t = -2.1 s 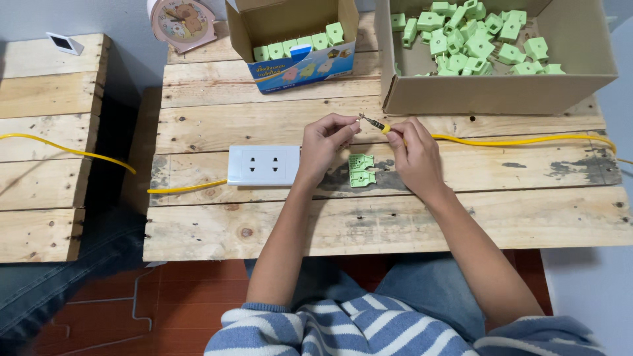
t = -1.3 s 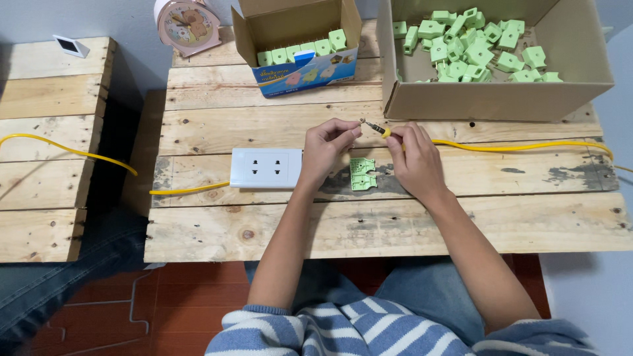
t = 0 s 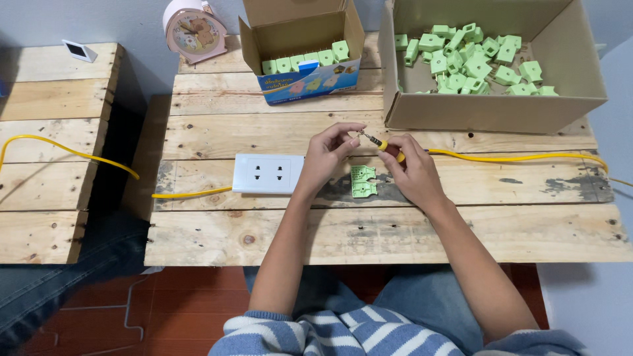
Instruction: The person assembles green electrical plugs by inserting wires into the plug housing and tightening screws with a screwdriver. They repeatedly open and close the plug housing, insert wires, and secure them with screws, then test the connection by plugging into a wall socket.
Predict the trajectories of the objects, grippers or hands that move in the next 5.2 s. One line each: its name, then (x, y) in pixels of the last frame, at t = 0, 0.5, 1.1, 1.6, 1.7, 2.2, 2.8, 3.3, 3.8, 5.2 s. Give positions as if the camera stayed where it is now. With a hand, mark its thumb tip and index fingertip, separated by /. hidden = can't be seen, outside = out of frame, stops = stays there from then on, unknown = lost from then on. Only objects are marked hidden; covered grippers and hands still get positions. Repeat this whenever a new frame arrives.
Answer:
red and yellow screwdriver: (385, 146) (387, 144) (390, 144) (389, 145) (388, 146) (393, 143) (395, 149) (394, 155) stops
yellow cable: (493, 159) (493, 159) (493, 159) (493, 159) (493, 159) (493, 159) (493, 159) (496, 160) (502, 164) (469, 141)
left hand: (358, 140)/(361, 125) (358, 141)/(359, 126) (359, 142)/(360, 128) (360, 143)/(361, 128) (357, 143)/(360, 128) (359, 142)/(360, 130) (348, 129)/(344, 127) (351, 135)/(347, 129) (352, 134)/(348, 129) (348, 129)/(345, 126)
right hand: (380, 151)/(386, 143) (389, 144)/(384, 139) (380, 153)/(384, 140) (383, 150)/(385, 144) (383, 150)/(385, 146) (383, 150)/(392, 141) (383, 152)/(395, 144) (431, 156)/(436, 148) (430, 137)/(416, 128) (371, 121)/(365, 116)

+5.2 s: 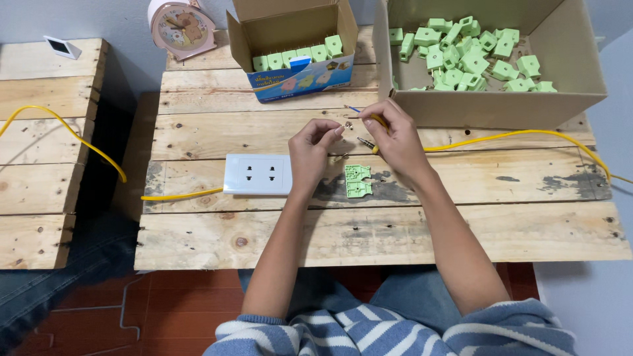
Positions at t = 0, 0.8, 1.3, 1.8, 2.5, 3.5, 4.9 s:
yellow cable: (465, 142) (451, 144) (452, 145) (455, 141) (453, 143) (446, 139) (442, 141)
brass plug pin: (345, 126) (341, 121) (342, 125) (345, 131) (344, 114) (339, 123) (332, 145)
brass plug pin: (336, 155) (336, 155) (336, 155) (336, 155) (337, 158) (317, 122) (333, 128)
left hand: (341, 127)/(338, 124) (339, 128)/(334, 117) (336, 129)/(344, 120) (338, 131)/(348, 126) (336, 144)/(336, 141) (309, 123)/(310, 125) (328, 128)/(334, 120)
right hand: (364, 120)/(357, 114) (355, 121)/(356, 120) (349, 129)/(352, 111) (352, 129)/(355, 123) (368, 113)/(367, 117) (358, 123)/(358, 126) (351, 138)/(352, 143)

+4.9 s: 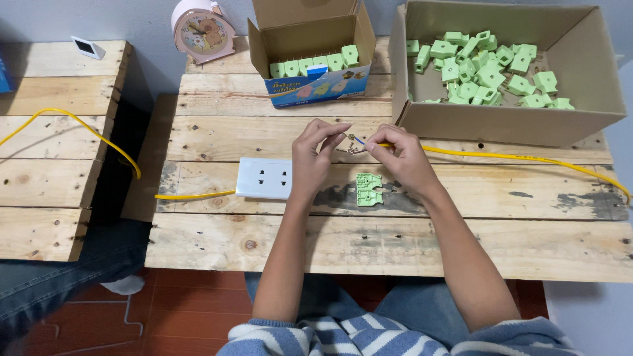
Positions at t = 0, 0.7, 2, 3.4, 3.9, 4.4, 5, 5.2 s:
yellow cable: (459, 153) (467, 144) (472, 207) (470, 177) stops
brass plug pin: (346, 151) (353, 146) (361, 197) (360, 184) (360, 186) hidden hidden hidden
brass plug pin: (348, 135) (355, 139) (361, 189) (358, 176) (358, 178) hidden hidden hidden
left hand: (342, 135)/(349, 127) (348, 141)/(358, 137) (342, 178)/(348, 166) (349, 183)/(346, 191) (345, 185)/(345, 192) (346, 184)/(348, 191) (344, 180)/(346, 186) (350, 175)/(345, 179)
right hand: (365, 146)/(365, 150) (362, 145)/(367, 137) (387, 193)/(381, 192) (379, 182)/(377, 173) (377, 185)/(375, 175) (376, 187)/(373, 174) (384, 183)/(377, 182) (385, 183)/(378, 182)

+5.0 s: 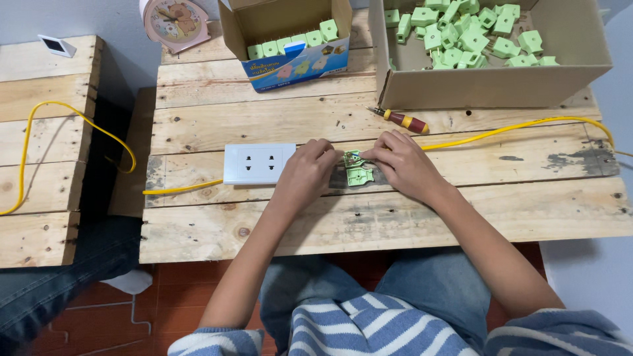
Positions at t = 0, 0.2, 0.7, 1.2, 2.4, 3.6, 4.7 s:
green plug housing half: (354, 158) (354, 159) (353, 158) (352, 158) (357, 154) (361, 160) (362, 133)
green plug housing half: (360, 176) (360, 176) (360, 176) (362, 176) (357, 150) (361, 155) (362, 128)
left hand: (331, 158)/(333, 165) (337, 154)/(332, 158) (334, 155)/(334, 162) (353, 186)/(353, 178) (353, 162)/(352, 142) (351, 168)/(351, 159) (356, 133)/(358, 124)
right hand: (372, 159)/(364, 158) (372, 159)/(365, 158) (372, 159)/(366, 160) (370, 159)/(366, 160) (370, 159)/(371, 162) (368, 163)/(370, 155) (364, 138)/(364, 131)

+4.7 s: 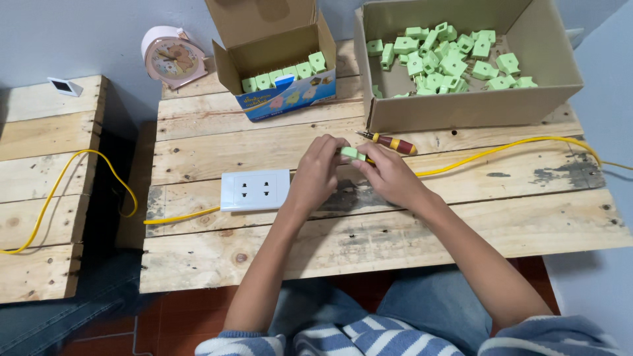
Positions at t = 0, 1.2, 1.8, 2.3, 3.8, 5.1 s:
yellow cable: (453, 166) (446, 160) (442, 162) (446, 162) (413, 152) (425, 156)
green plug housing half: (352, 156) (345, 131) (342, 137) (355, 122) (307, 131) (330, 134)
green plug housing half: (352, 151) (346, 128) (343, 134) (357, 119) (310, 129) (331, 130)
brass plug pin: hidden (330, 122) (337, 115) (343, 110) (295, 118) (321, 120)
brass plug pin: hidden (336, 117) (333, 121) (349, 106) (300, 115) (328, 117)
left hand: (347, 157)/(347, 148) (340, 134)/(336, 134) (346, 137)/(327, 127) (357, 140)/(356, 118) (301, 130)/(309, 130) (326, 134)/(336, 135)
right hand: (354, 161)/(354, 154) (351, 138)/(348, 137) (352, 141)/(346, 142) (366, 126)/(359, 127) (336, 134)/(335, 135) (328, 132)/(330, 132)

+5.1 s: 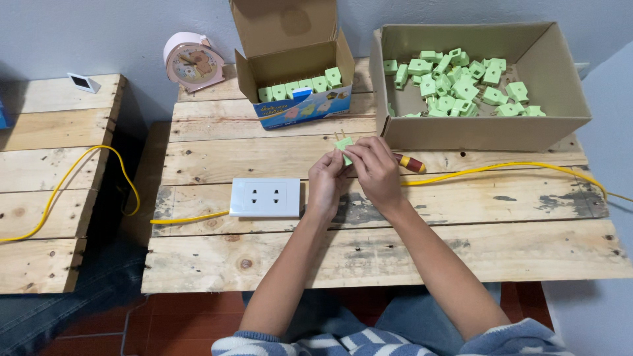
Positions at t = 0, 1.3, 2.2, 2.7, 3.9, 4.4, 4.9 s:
red and yellow screwdriver: (403, 160) (380, 161) (382, 162) (383, 162) (382, 165) stops
right hand: (344, 149)/(346, 150) (386, 163)/(387, 155) (386, 165)/(386, 156) (392, 166)/(395, 145) (387, 166)/(394, 156) (388, 162)/(398, 158) (387, 163)/(393, 177)

